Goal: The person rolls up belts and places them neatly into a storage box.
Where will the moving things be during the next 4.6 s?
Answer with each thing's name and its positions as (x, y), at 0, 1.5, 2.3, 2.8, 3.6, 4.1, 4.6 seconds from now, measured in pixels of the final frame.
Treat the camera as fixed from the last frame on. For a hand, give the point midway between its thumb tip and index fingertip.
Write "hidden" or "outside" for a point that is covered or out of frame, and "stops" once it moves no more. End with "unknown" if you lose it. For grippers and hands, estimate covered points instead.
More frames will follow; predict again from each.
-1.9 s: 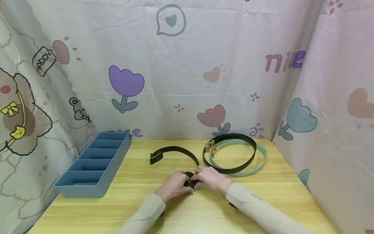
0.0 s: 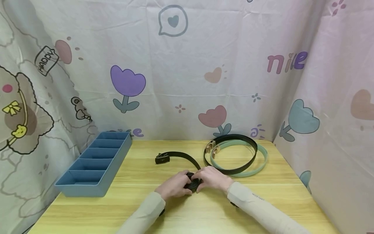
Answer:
left hand: (189, 194) (191, 191) (190, 189) (188, 183) (177, 182) (179, 177) (182, 179)
right hand: (189, 189) (189, 189) (189, 189) (190, 189) (191, 184) (186, 176) (187, 180)

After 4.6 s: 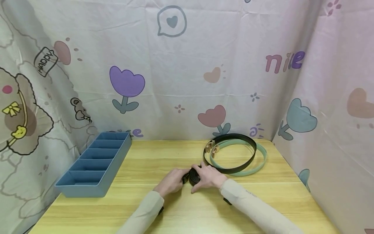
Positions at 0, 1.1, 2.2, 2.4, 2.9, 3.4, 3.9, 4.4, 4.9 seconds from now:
black belt with dark buckle: (193, 175) (193, 178) (192, 168) (192, 166) (187, 165) (189, 166) (190, 175) (186, 173) (180, 167)
left hand: (181, 179) (186, 180) (187, 163) (186, 159) (185, 162) (185, 162) (181, 174) (178, 171) (171, 169)
right hand: (187, 180) (189, 183) (189, 169) (188, 167) (185, 167) (185, 167) (182, 173) (180, 173) (181, 167)

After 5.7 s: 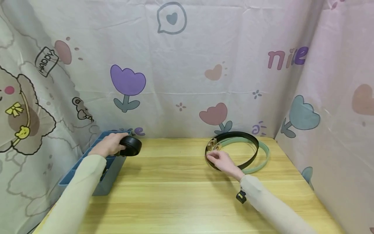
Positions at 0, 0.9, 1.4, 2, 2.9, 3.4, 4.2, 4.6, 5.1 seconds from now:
black belt with dark buckle: (130, 146) (107, 149) (110, 152) (111, 153) (105, 153) stops
left hand: (123, 144) (95, 147) (98, 148) (99, 153) (136, 161) (170, 169) (200, 156) (203, 154) (204, 154)
right hand: (204, 157) (207, 160) (205, 164) (209, 163) (214, 169) (224, 159) (249, 151) (247, 149) (247, 147)

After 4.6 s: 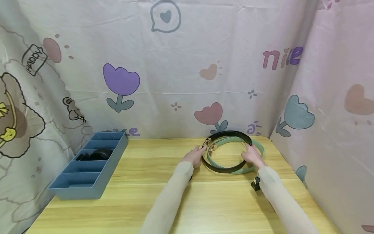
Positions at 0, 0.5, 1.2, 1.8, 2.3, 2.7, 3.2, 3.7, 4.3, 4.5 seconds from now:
black belt with gold buckle: (227, 151) (227, 151) (217, 153) (197, 161) (184, 172) (183, 170) (183, 166) (183, 165) (180, 162) (179, 161)
left hand: (199, 154) (200, 154) (193, 157) (171, 167) (160, 178) (160, 168) (157, 170) (155, 184) (152, 165) (142, 163)
right hand: (243, 149) (242, 147) (231, 146) (212, 154) (196, 164) (192, 169) (190, 175) (193, 170) (180, 183) (171, 180)

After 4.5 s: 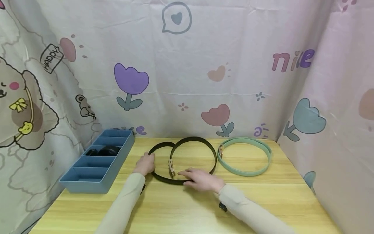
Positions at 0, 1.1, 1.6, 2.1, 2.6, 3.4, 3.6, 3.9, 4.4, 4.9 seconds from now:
left hand: (149, 161) (133, 163) (139, 161) (154, 163) (162, 165) (164, 178) (164, 178) (169, 182) (173, 183) (174, 184)
right hand: (177, 179) (198, 176) (199, 167) (203, 156) (174, 188) (172, 185) (171, 188) (177, 186) stops

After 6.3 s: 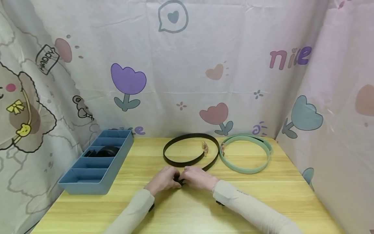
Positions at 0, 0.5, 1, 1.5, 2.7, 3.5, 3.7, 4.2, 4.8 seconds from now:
left hand: (177, 185) (180, 187) (180, 187) (181, 187) (184, 188) (185, 182) (184, 188) stops
right hand: (177, 184) (179, 185) (181, 186) (182, 185) (183, 187) (185, 189) (184, 190) (185, 187) (186, 190)

